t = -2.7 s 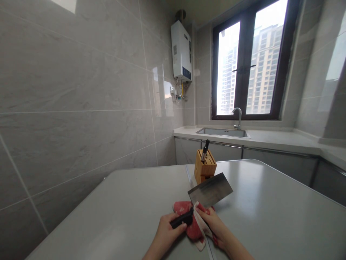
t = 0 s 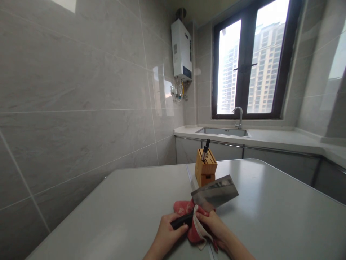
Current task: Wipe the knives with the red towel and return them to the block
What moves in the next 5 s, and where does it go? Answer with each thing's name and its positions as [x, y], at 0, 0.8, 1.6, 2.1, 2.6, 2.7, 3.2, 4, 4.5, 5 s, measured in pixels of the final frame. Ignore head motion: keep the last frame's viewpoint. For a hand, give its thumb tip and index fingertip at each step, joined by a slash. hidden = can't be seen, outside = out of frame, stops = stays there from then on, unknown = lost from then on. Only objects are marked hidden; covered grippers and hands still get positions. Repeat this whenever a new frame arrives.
right hand: [195, 213]/[194, 208] [197, 207]/[193, 205] stops

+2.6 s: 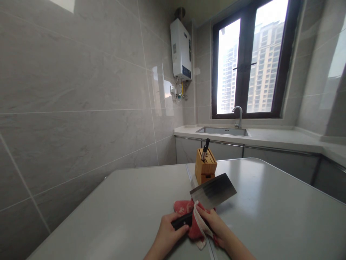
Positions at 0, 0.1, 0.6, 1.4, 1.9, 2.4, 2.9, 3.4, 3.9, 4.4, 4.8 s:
red towel with white trim: [198, 222] [198, 222] [198, 222] [198, 222] [198, 221] [198, 221] [198, 221] [201, 217] [208, 212] [223, 208] [224, 207]
left hand: [188, 227]/[188, 223] [188, 227]/[188, 223] [189, 227]/[188, 223] [188, 227]/[188, 223] [188, 227]/[187, 223] [188, 227]/[187, 223] [187, 225]/[187, 222] [185, 221]/[183, 223] [185, 224]/[183, 225] stops

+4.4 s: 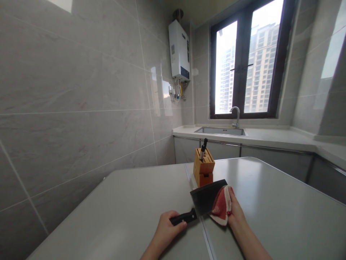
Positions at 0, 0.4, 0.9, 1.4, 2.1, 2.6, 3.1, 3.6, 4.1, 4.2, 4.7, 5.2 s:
red towel with white trim: [221, 206] [221, 206] [213, 206] [213, 206] [212, 206] [212, 206] [212, 207] [212, 207] [210, 211] stops
right hand: [226, 187]/[223, 191] [228, 187]/[219, 190] [218, 189]/[214, 192] unknown

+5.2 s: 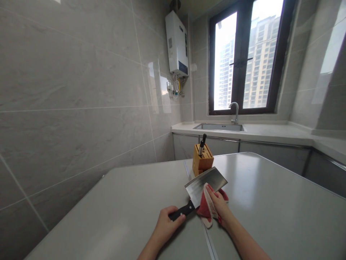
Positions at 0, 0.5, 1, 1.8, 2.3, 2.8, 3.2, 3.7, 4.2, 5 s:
red towel with white trim: [209, 205] [210, 204] [209, 204] [208, 209] [208, 209] [209, 207] [210, 204] hidden hidden [221, 200]
right hand: [207, 186]/[207, 194] [209, 185]/[207, 193] [208, 186]/[208, 193] [202, 194]/[203, 190] [203, 194]/[208, 195] [205, 191]/[207, 194] [209, 186]/[207, 190] unknown

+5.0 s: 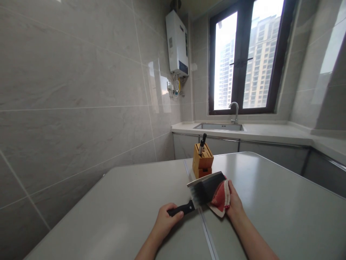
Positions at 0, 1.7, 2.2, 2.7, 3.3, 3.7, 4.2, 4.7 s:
red towel with white trim: [221, 199] hidden [213, 202] [208, 205] [202, 215] stops
left hand: [182, 213]/[179, 216] [181, 208]/[178, 212] [183, 215]/[181, 216] [185, 219]/[183, 221] stops

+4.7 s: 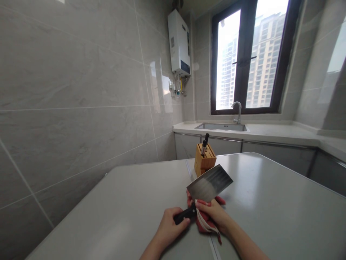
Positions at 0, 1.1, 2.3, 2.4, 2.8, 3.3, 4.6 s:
left hand: [188, 220]/[186, 223] [186, 212]/[184, 217] [186, 214]/[184, 218] [187, 214]/[184, 217] [187, 214]/[185, 217] [190, 217]/[189, 215] [187, 210]/[190, 219]
right hand: [197, 203]/[194, 198] [196, 206]/[195, 199] [193, 215]/[194, 206] [193, 214]/[194, 205] [192, 212]/[195, 207] [193, 208]/[192, 205] [194, 207]/[194, 202]

